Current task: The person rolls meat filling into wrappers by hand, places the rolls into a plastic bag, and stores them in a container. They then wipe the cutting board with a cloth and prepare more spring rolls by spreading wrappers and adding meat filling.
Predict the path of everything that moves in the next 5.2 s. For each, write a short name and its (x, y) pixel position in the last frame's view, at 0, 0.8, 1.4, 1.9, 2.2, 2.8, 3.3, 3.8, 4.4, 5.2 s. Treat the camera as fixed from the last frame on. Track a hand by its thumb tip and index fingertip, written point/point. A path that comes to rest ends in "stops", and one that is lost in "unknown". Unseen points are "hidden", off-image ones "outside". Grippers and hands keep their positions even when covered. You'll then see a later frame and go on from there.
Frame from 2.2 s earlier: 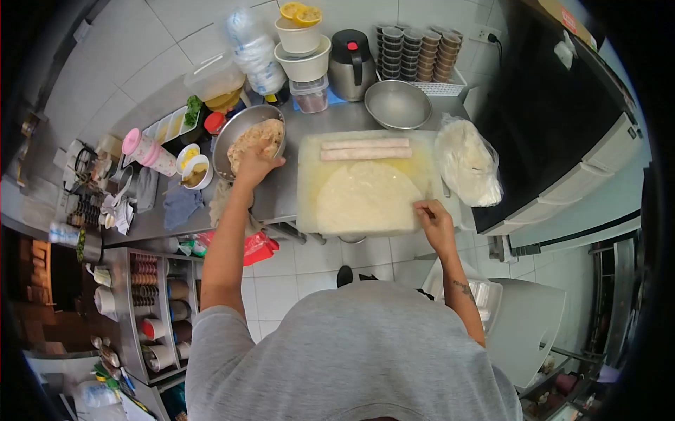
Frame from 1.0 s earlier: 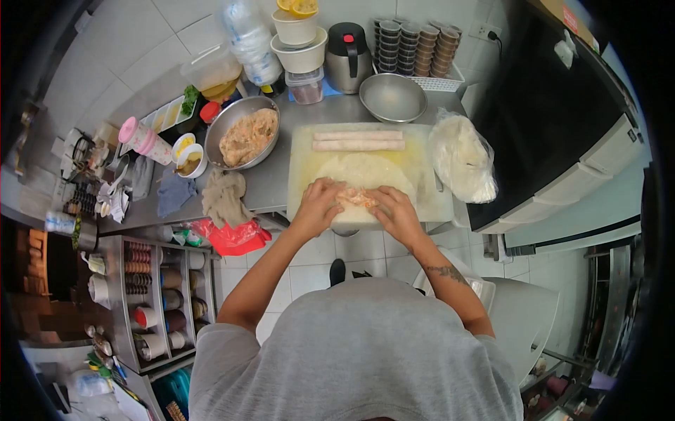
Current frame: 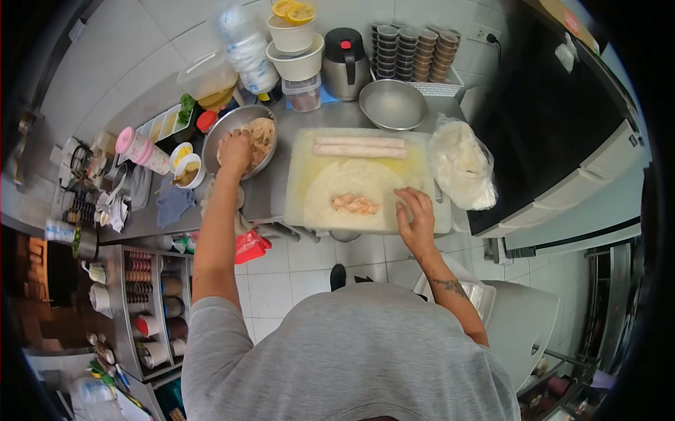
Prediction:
left hand: (246, 147)/(245, 137) (311, 158)/(312, 153) (359, 212)/(364, 202) (349, 211)/(355, 203) (347, 212)/(352, 206) (262, 145)/(258, 140) (280, 154)/(267, 152) (278, 150)/(266, 147) (336, 183)/(336, 181) (352, 207)/(353, 198)
right hand: (400, 207)/(399, 192) (406, 208)/(407, 191) (376, 215)/(375, 205) (383, 214)/(382, 208) (374, 213)/(372, 209) (350, 218)/(349, 191) (417, 227)/(425, 205) (410, 229)/(421, 208) (418, 227)/(427, 205) (379, 218)/(378, 209)

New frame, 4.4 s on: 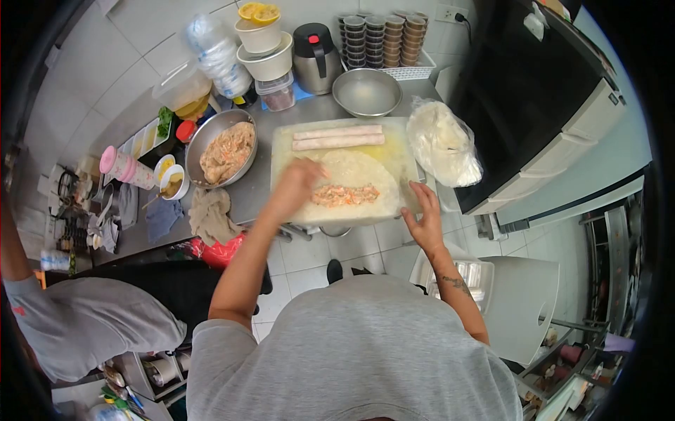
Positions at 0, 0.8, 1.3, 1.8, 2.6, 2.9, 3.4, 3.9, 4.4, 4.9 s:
portion of pink meat filling: (346, 195) (346, 196) (335, 198) (324, 199) (350, 198) (358, 198) (316, 198) (357, 200) (344, 200) (326, 199)
left hand: (318, 175)/(317, 173) (336, 197)/(336, 187) (327, 204)/(327, 189) (312, 204)/(312, 193) (338, 198)/(338, 195) (349, 201)/(350, 199) (363, 204)/(364, 200) (351, 212)/(353, 191) (333, 204)/(333, 191) (318, 206)/(319, 195)
right hand: (405, 209)/(411, 186) (364, 205)/(363, 196) (344, 203)/(342, 185) (325, 205)/(323, 187) (361, 208)/(359, 193) (374, 206)/(370, 192) (375, 206)/(374, 193) (366, 211)/(362, 188) (355, 204)/(353, 187) (329, 201)/(328, 189)

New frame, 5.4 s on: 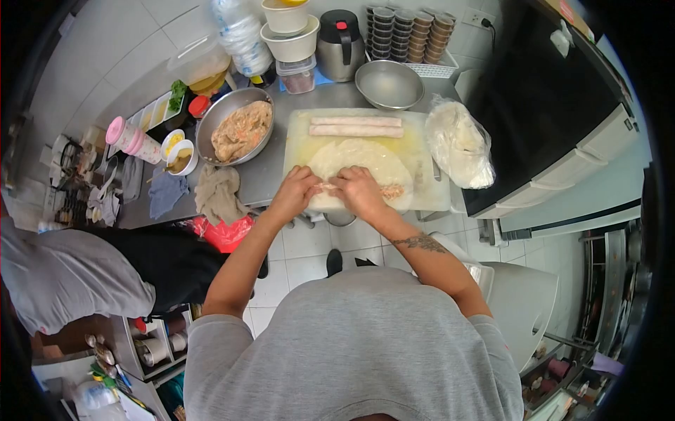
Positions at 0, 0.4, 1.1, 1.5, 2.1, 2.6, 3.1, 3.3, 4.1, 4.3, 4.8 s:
thin round spring roll wrapper: (361, 165) (361, 165) (361, 165) (361, 165) (361, 165) (361, 165) (359, 177) (358, 182) (364, 182) (364, 178) (365, 173)
portion of pink meat filling: (330, 187) (363, 189) (363, 190) (342, 187) (386, 191) (344, 187) (353, 188) (351, 188) (352, 190) hidden hidden
left hand: (318, 195)/(321, 180) (348, 193)/(347, 182) (352, 191)/(350, 173) (328, 196)/(327, 171) (317, 187)/(317, 182) (322, 197)/(322, 174) (331, 222)/(327, 224) (336, 220)/(334, 220) (337, 206)/(336, 205) (345, 205)/(337, 179) (346, 171)/(347, 164)
right hand: (334, 202)/(329, 175) (395, 203)/(395, 178) (387, 198)/(388, 163) (361, 200)/(358, 172) (333, 190)/(330, 183) (360, 194)/(357, 184) (384, 198)/(384, 175) (381, 198)/(379, 182) (389, 212)/(379, 194) (385, 195)/(380, 188) (393, 184)/(391, 174)

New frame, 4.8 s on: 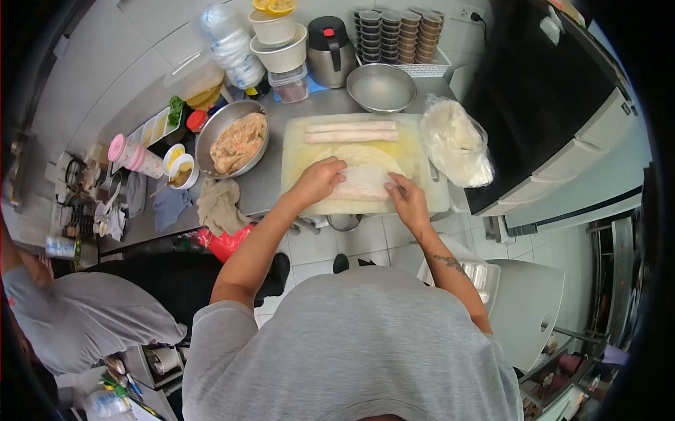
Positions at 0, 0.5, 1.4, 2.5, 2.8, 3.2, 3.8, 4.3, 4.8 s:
left hand: (342, 178)/(343, 171) (333, 201)/(337, 182) (318, 204)/(322, 188) (329, 201)/(331, 181) (337, 202)/(343, 184) (317, 206)/(320, 188) (339, 205)/(343, 189) (330, 201)/(334, 187) (344, 198)/(346, 187)
right hand: (389, 188)/(387, 178) (361, 210)/(356, 185) (372, 208)/(372, 184) (368, 202)/(367, 183) (353, 201)/(351, 185) (391, 207)/(387, 190) (356, 205)/(352, 187) (387, 202)/(384, 189) (366, 200)/(361, 188)

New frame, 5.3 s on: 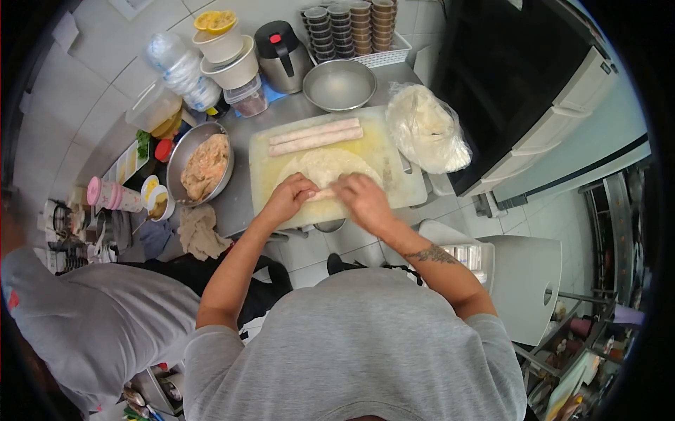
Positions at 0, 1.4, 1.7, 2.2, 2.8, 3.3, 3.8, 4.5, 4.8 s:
thin round spring roll wrapper: (327, 177) (326, 171) (322, 169) (324, 169) (323, 168) (317, 165) (317, 160) (323, 171) (317, 166)
left hand: (312, 195)/(316, 191) (303, 195)/(313, 179) (303, 196)/(314, 176) (302, 188)/(314, 172) (294, 184)/(308, 171) (294, 181)/(304, 165) (294, 175)/(305, 158) (298, 187)/(310, 170) (301, 180)/(307, 162)
right hand: (344, 198)/(338, 188) (339, 191)/(330, 178) (340, 184)/(328, 169) (347, 178)/(332, 163) (349, 180)/(336, 164) (345, 175)/(330, 160) (343, 165)/(328, 152) (349, 170)/(333, 160) (334, 174)/(324, 156)

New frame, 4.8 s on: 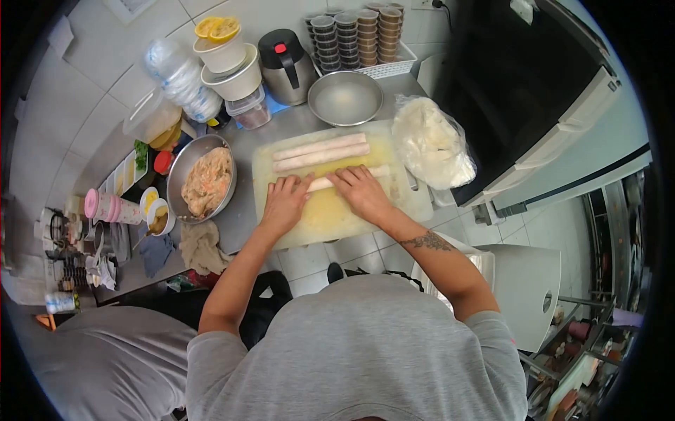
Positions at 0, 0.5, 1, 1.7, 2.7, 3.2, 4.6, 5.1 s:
thin round spring roll wrapper: (324, 183) (332, 163) (359, 164) (380, 133) (346, 153) (342, 162) (347, 160) (332, 188)
left hand: (307, 198)/(313, 179) (312, 166)/(309, 149) (353, 159)/(349, 151) (347, 107)/(366, 90) (311, 123)/(337, 104) (309, 139)/(339, 121) (341, 194)/(337, 184) (313, 189)/(319, 172)
right hand: (341, 192)/(331, 174) (328, 175)/(340, 164) (337, 164)/(339, 146) (351, 119)/(357, 129) (323, 108)/(319, 115) (319, 124)/(326, 133) (381, 95)/(367, 104) (328, 205)/(323, 192)

